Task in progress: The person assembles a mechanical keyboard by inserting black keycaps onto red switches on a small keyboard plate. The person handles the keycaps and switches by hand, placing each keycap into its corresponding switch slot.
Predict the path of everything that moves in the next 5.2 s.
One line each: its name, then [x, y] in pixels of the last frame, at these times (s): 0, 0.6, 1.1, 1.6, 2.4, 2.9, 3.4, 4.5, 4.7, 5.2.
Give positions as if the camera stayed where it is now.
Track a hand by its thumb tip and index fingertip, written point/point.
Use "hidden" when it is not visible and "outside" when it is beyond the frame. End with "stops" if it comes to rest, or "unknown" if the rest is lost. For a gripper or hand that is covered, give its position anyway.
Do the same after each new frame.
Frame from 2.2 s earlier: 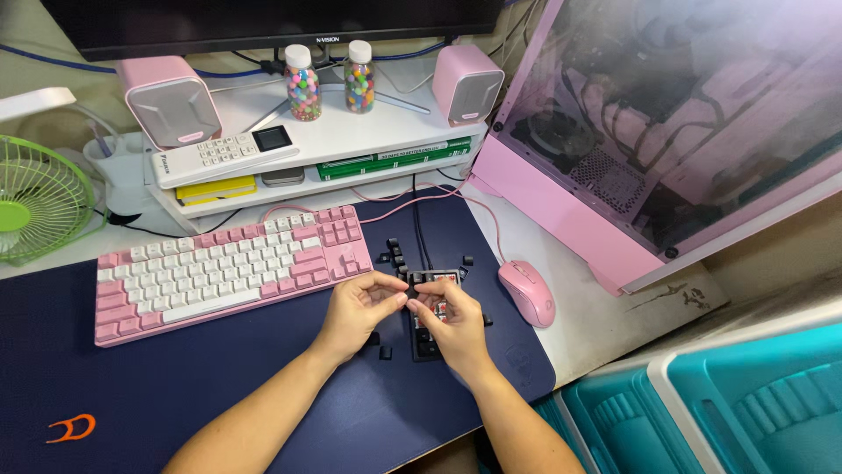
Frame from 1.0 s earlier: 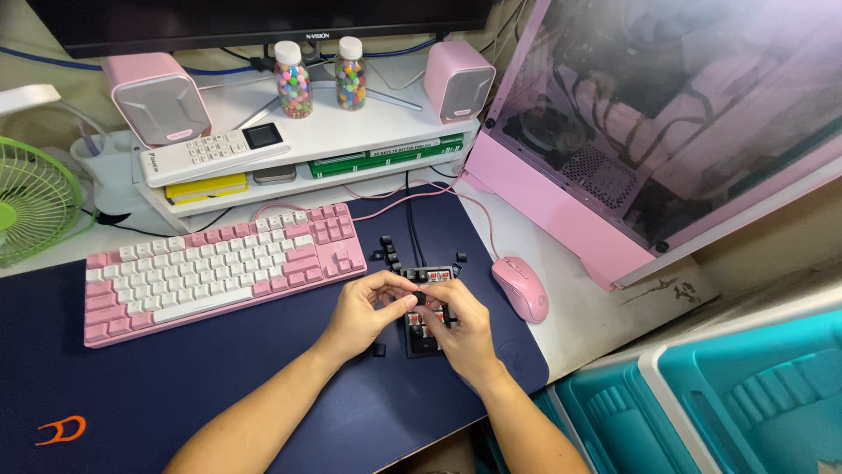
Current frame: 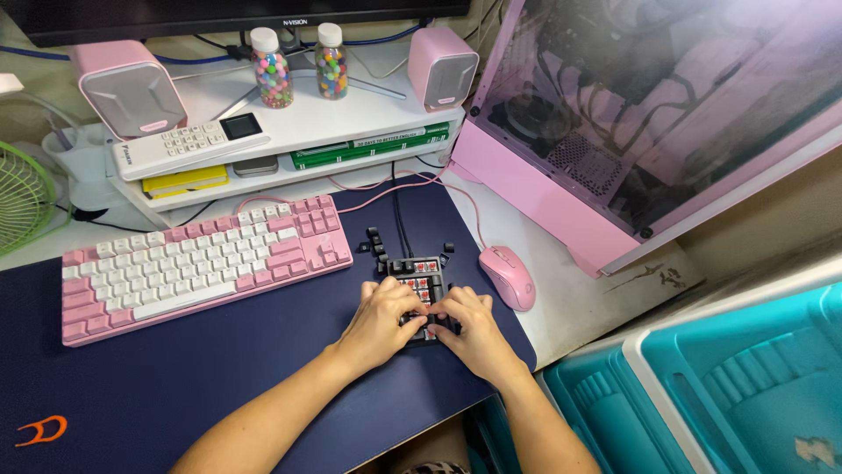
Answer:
black keycap: [363, 246] [363, 246] [363, 246] [363, 246] hidden hidden [402, 295] [377, 304] stops
left hand: [424, 322]/[422, 316] [427, 324]/[424, 321] [425, 323]/[422, 320] [424, 328]/[422, 324] [355, 252]/[363, 245] [391, 283]/[392, 276] [398, 307]/[399, 293] [370, 313]/[378, 295] [370, 314]/[382, 298] [377, 320]/[375, 296]
right hand: [432, 333]/[427, 315] [437, 329]/[428, 314] [434, 328]/[430, 314] [432, 330]/[432, 324] [414, 305]/[417, 300] [411, 292]/[418, 276] [408, 301]/[408, 284] [384, 315]/[388, 299] [385, 315]/[388, 300] [379, 323]/[384, 298]

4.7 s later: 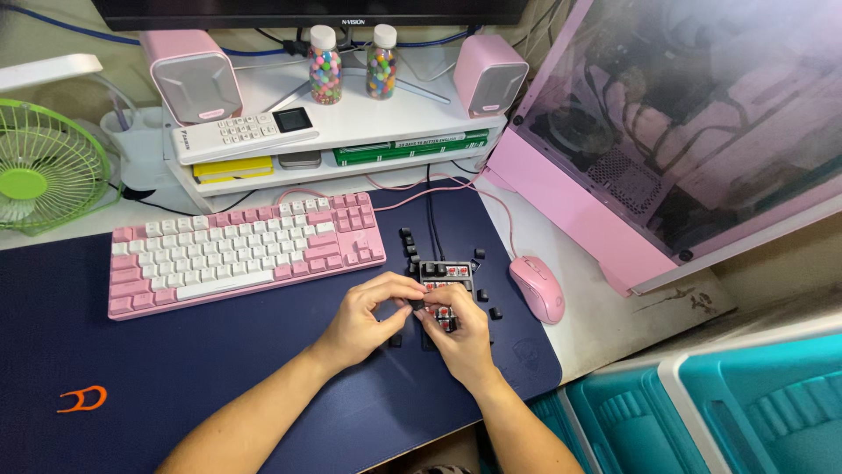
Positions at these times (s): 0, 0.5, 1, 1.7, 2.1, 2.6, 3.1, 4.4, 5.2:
black keycap: [417, 304] [413, 305] [415, 307] [422, 307] [427, 302] [398, 295] [433, 282] hidden [443, 285]
left hand: [406, 312]/[419, 297] [413, 318]/[414, 295] [415, 317]/[418, 293] [415, 320]/[419, 297] [421, 314]/[426, 294] [402, 305]/[405, 295] [434, 290]/[435, 281] [441, 291]/[439, 288] [412, 290]/[420, 285]
right hand: [419, 314]/[424, 300] [413, 322]/[420, 297] [410, 321]/[416, 299] [423, 322]/[429, 298] [427, 317]/[435, 298] [445, 294]/[447, 287] [447, 294]/[445, 286] [460, 301]/[445, 290] [463, 302]/[450, 290]

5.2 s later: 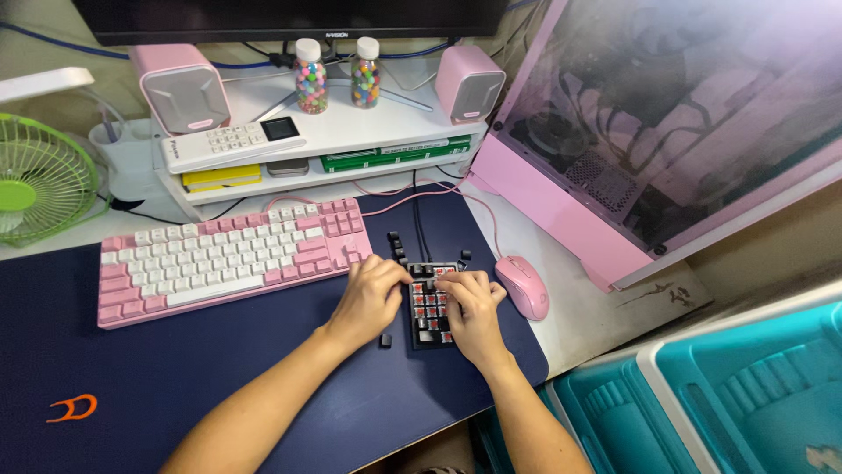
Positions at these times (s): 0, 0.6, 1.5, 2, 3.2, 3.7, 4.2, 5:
black keycap: hidden [371, 321] [386, 314] [413, 310] [426, 305] stops
left hand: [400, 288]/[408, 283] [369, 333]/[371, 312] [384, 324]/[385, 309] [410, 321]/[412, 305] [422, 315]/[423, 300] stops
right hand: [450, 298]/[437, 287] [427, 309]/[418, 299] [468, 307]/[456, 301] [466, 326]/[452, 319] [445, 318]/[431, 308] [440, 320]/[427, 308] stops

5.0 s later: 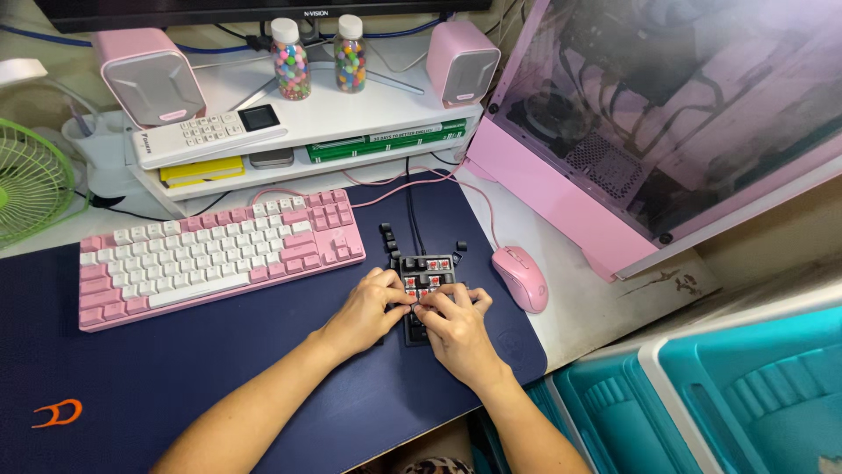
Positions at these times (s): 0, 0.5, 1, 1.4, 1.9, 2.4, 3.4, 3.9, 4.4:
left hand: [409, 310]/[414, 300] [408, 312]/[412, 301] [406, 315]/[407, 298] [407, 314]/[409, 302] [403, 310]/[407, 298] [407, 314]/[409, 300] [406, 315]/[408, 306] [376, 353]/[383, 325] [378, 341]/[378, 329]
right hand: [425, 319]/[416, 312] [426, 321]/[416, 316] [424, 315]/[419, 299] [421, 318]/[414, 302] [414, 317]/[412, 302] [421, 314]/[417, 301] [417, 315]/[418, 311] [413, 310]/[416, 304] [434, 304]/[436, 300]

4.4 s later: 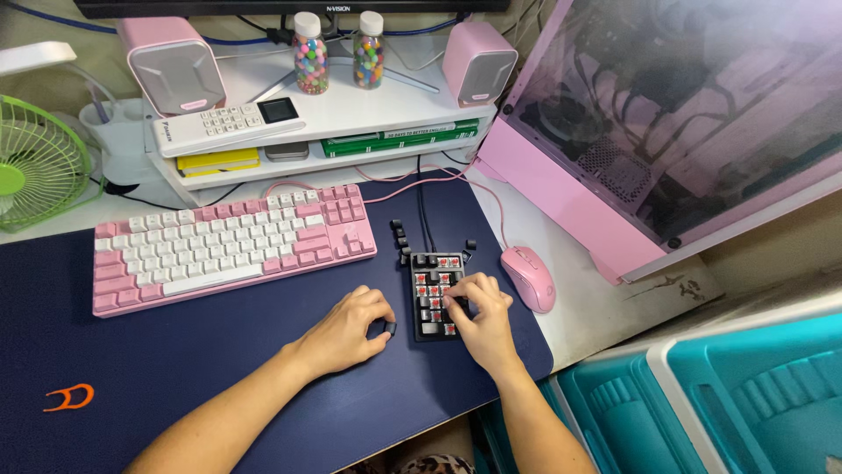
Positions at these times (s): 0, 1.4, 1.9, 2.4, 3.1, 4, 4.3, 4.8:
black keycap: [389, 328] [428, 279] stops
left hand: [388, 337]/[388, 325] [423, 287]/[423, 272] [419, 287]/[422, 271] stops
right hand: [445, 302]/[447, 298] [442, 290]/[432, 277] [441, 292]/[423, 282] stops

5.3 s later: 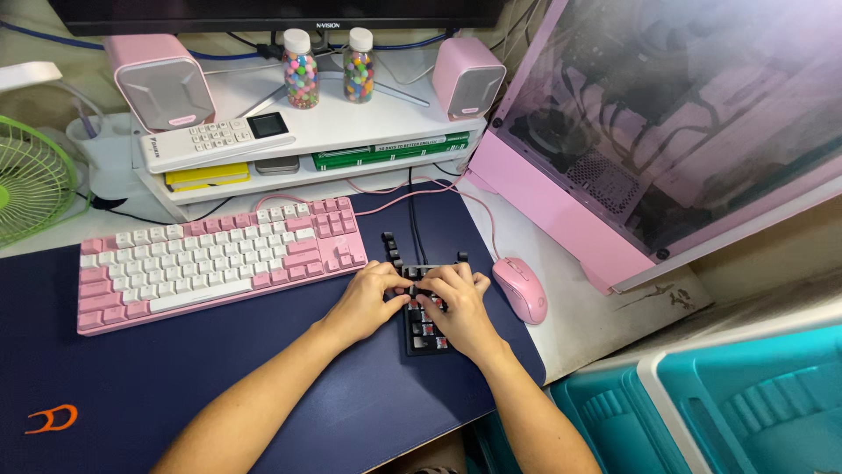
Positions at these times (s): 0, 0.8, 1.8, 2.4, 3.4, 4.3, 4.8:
black keycap: [412, 291] [412, 291] [413, 290] [412, 289] [410, 290] [426, 278] [410, 279]
left hand: [407, 299]/[411, 285] [408, 302]/[411, 284] [409, 301]/[408, 287] [408, 300]/[409, 286] [402, 302]/[406, 291] [421, 284]/[428, 272] [398, 284]/[406, 273]
right hand: [420, 302]/[419, 289] [418, 302]/[415, 287] [419, 307]/[416, 289] [417, 305]/[414, 287] [416, 304]/[415, 293] [439, 278]/[435, 278] [421, 295]/[424, 285]

